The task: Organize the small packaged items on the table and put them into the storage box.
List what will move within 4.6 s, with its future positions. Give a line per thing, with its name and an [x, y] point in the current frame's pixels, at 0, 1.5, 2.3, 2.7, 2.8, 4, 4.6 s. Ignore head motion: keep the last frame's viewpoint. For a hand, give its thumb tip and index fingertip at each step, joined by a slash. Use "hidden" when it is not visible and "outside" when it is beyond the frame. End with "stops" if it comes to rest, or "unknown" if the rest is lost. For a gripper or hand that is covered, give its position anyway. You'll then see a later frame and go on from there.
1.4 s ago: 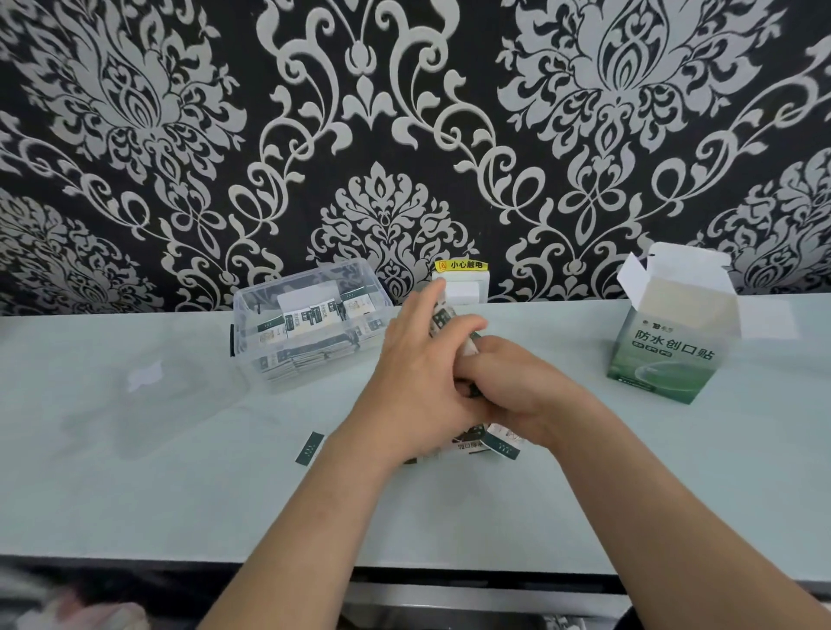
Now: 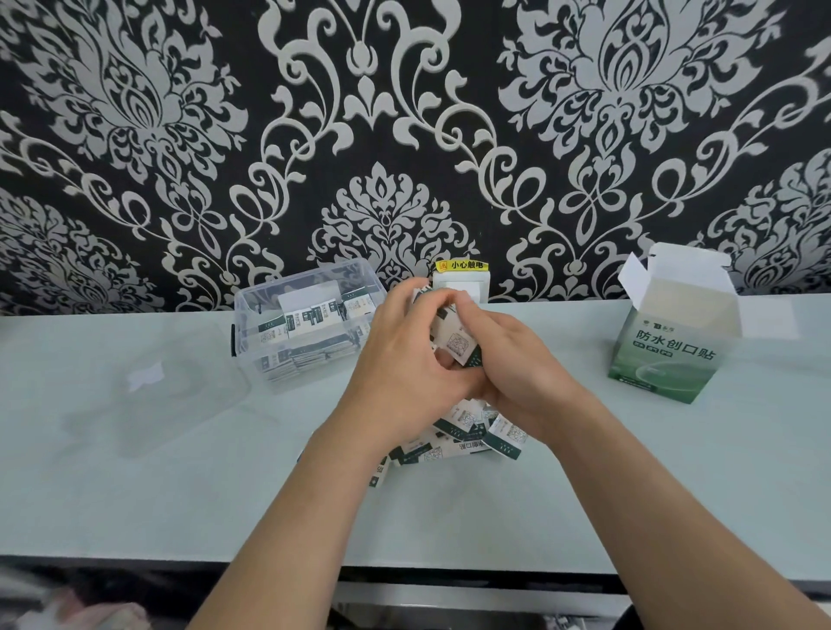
stack of wrapped bandages: [453, 335] [435, 330] [439, 358] [421, 344] [413, 338] [278, 308] [271, 323]
left hand: [487, 372]/[463, 290] [415, 305]/[428, 310] [484, 399]/[458, 284] [456, 378]/[444, 300] [448, 369]/[432, 295] [257, 292]/[256, 269] [253, 301]/[254, 286]
right hand: [451, 296]/[419, 327] [412, 326]/[448, 324] [409, 337]/[410, 342] [399, 335]/[386, 345] [386, 332]/[387, 336] [284, 313]/[289, 315] [286, 317]/[285, 316]

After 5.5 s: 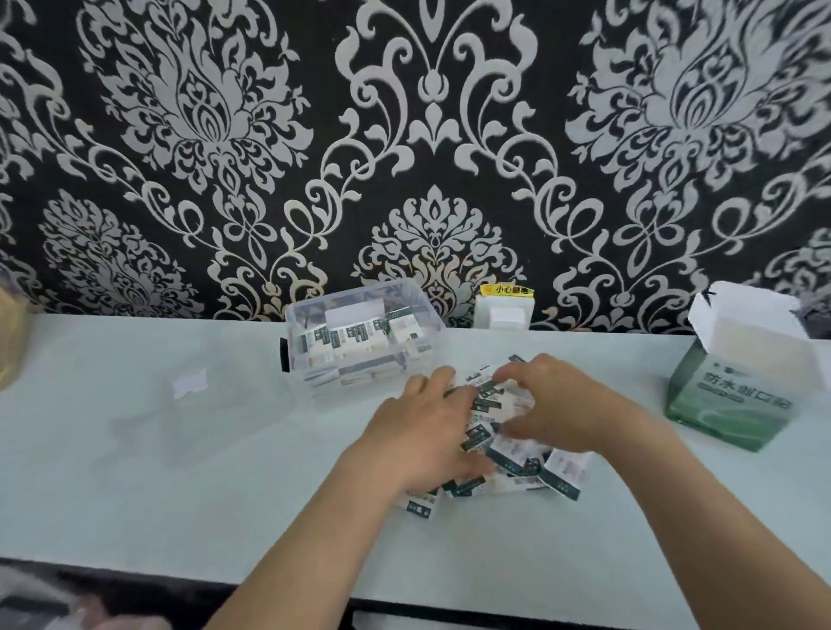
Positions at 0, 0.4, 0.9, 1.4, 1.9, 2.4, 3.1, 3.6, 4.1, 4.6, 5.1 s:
stack of wrapped bandages: hidden [481, 396] [488, 361] [523, 380] [514, 366] [517, 336] [595, 360] [615, 346] [611, 362] [591, 371] [523, 370]
left hand: [493, 459]/[473, 390] [455, 421]/[481, 375] [488, 352]/[493, 357] [521, 388]/[514, 372] [518, 378]/[517, 369] [521, 312]/[529, 320] [593, 468]/[567, 412] [534, 366]/[532, 337] [551, 439]/[503, 388] [542, 422]/[545, 398] [481, 289]/[494, 320]
right hand: [496, 424]/[487, 373] [508, 422]/[491, 374] [523, 403]/[506, 395] [572, 384]/[567, 392] [592, 382]/[561, 379] [535, 331]/[510, 340] [586, 371]/[590, 389] [576, 331]/[581, 365] [587, 362]/[566, 346] [557, 371]/[560, 372] [485, 414]/[484, 391]

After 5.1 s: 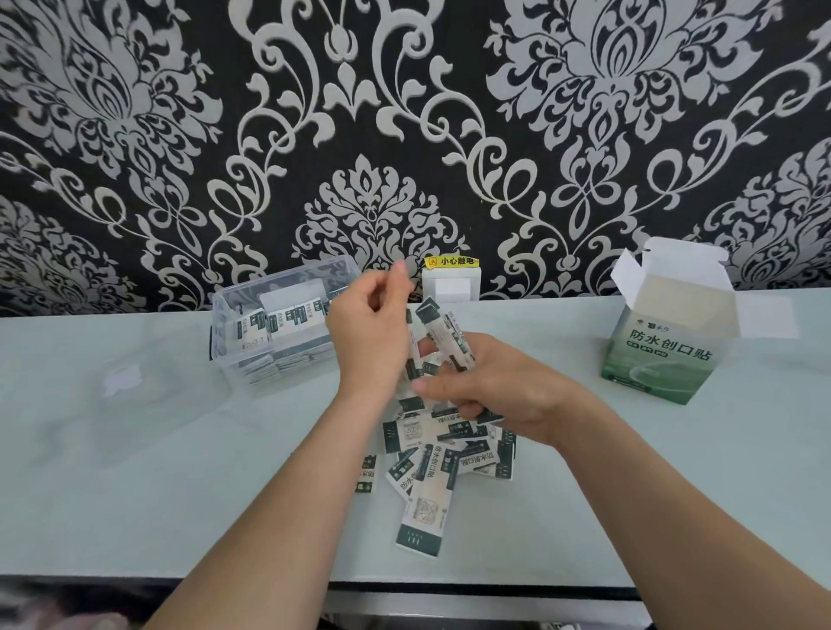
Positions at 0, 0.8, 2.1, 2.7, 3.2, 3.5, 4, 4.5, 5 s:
stack of wrapped bandages: [448, 340] [475, 365] [423, 339] [357, 323] [283, 298] [293, 316] [277, 322] stops
left hand: [400, 259]/[417, 291] [509, 434]/[528, 285] [399, 306]/[419, 299] [342, 300]/[344, 277] [269, 261]/[268, 255] [277, 275]/[283, 275] [244, 325]/[256, 336] [278, 324]/[305, 338] [454, 507]/[435, 394]
right hand: [407, 387]/[413, 365] [419, 349]/[405, 330] [421, 303]/[418, 322] [341, 328]/[369, 336] [280, 290]/[288, 291] [290, 309]/[302, 304] [294, 322]/[299, 319] [305, 282]/[302, 293] [453, 448]/[419, 363]

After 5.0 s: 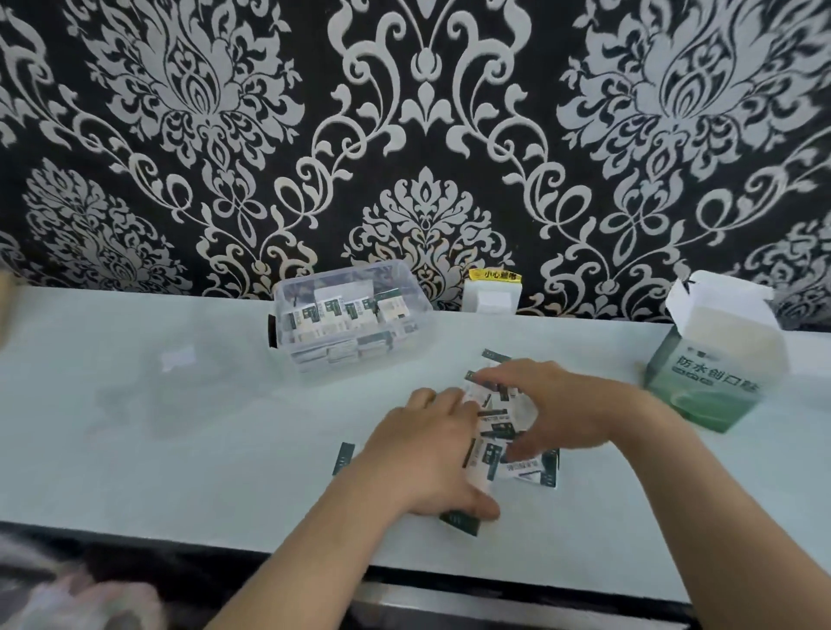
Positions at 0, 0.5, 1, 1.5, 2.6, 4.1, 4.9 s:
stack of wrapped bandages: [491, 422] [486, 402] [491, 402] [482, 364] [415, 344] [499, 349] [475, 356]
left hand: [502, 509]/[482, 401] [474, 433]/[474, 381] [455, 421]/[465, 384] [471, 363]/[481, 361] [404, 334]/[423, 331] [525, 395]/[492, 286] [490, 371]/[477, 327]
right hand: [500, 454]/[468, 370] [478, 437]/[485, 384] [502, 440]/[508, 407] [488, 386]/[493, 366] [419, 358]/[403, 360] [486, 324]/[463, 328] [477, 354]/[453, 352]

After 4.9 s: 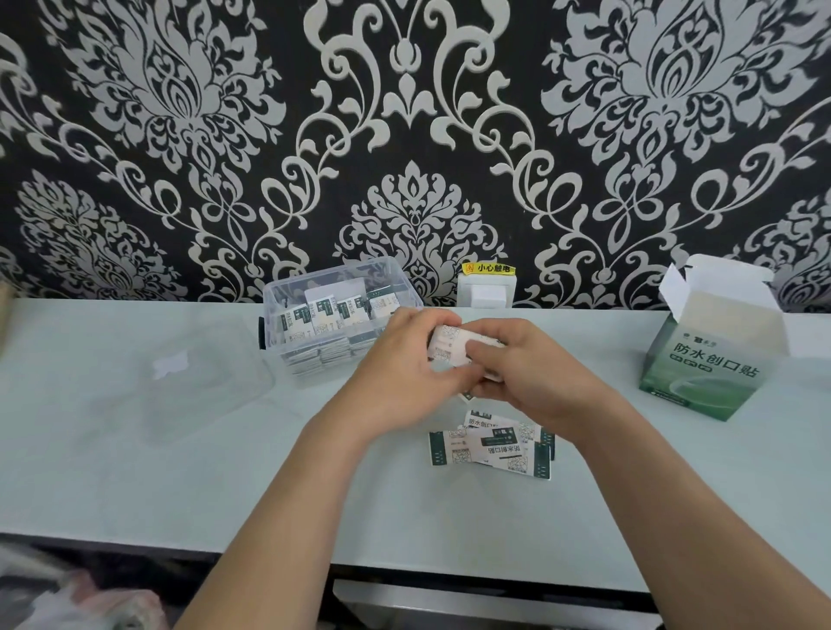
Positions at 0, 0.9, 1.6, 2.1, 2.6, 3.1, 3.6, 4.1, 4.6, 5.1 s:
stack of wrapped bandages: [462, 349] [384, 287] [350, 301] [346, 311] stops
stack of wrapped bandages: [493, 447] [493, 447] [493, 447] [493, 447] [493, 447] [509, 441] [483, 419] [459, 337] [485, 338] [478, 332]
left hand: [479, 364]/[465, 319] [367, 265]/[377, 252] [324, 323]/[331, 313] [330, 325]/[347, 311] [369, 288]/[389, 290] [502, 463]/[496, 406] [474, 441]/[466, 411] [460, 326]/[463, 334] [467, 352]/[451, 358] [496, 341]/[457, 337]
right hand: [467, 347]/[442, 347] [398, 281]/[391, 297] [377, 292]/[373, 296] [371, 303]/[369, 293] [401, 268]/[390, 283] [474, 402]/[464, 356] [491, 394]/[495, 374] [466, 344]/[461, 333] [489, 321]/[470, 334] [476, 317]/[448, 333]

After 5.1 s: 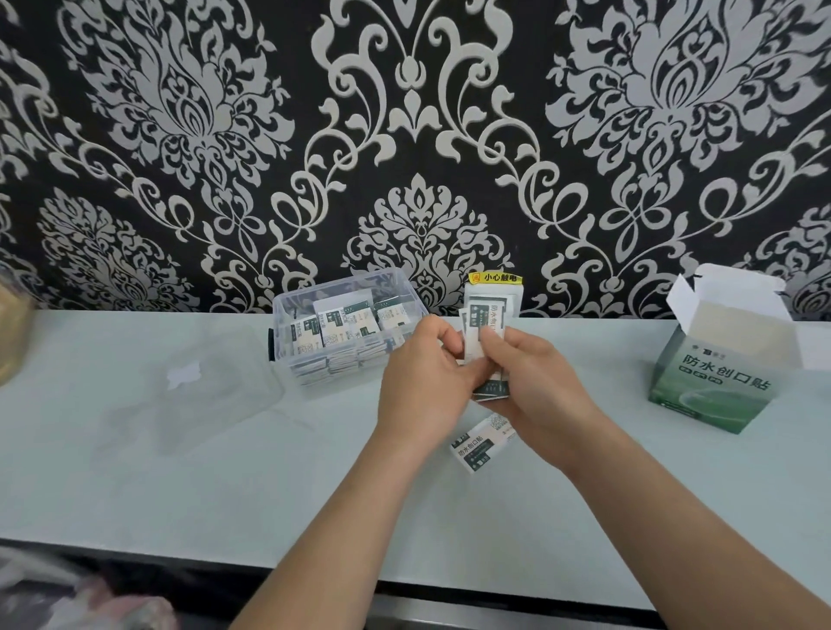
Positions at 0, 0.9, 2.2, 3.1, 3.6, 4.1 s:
stack of wrapped bandages: [484, 344] [550, 375] [507, 365] [471, 368] [461, 360] [389, 285]
left hand: [502, 354]/[462, 350] [522, 426]/[526, 395] [486, 297]/[494, 339] [511, 412]/[506, 309] [457, 313]/[442, 286] [364, 284]/[376, 268]
right hand: [482, 329]/[454, 345] [558, 379]/[539, 388] [484, 314]/[479, 350] [453, 359]/[448, 358] [437, 359]/[456, 357] [431, 312]/[413, 306]

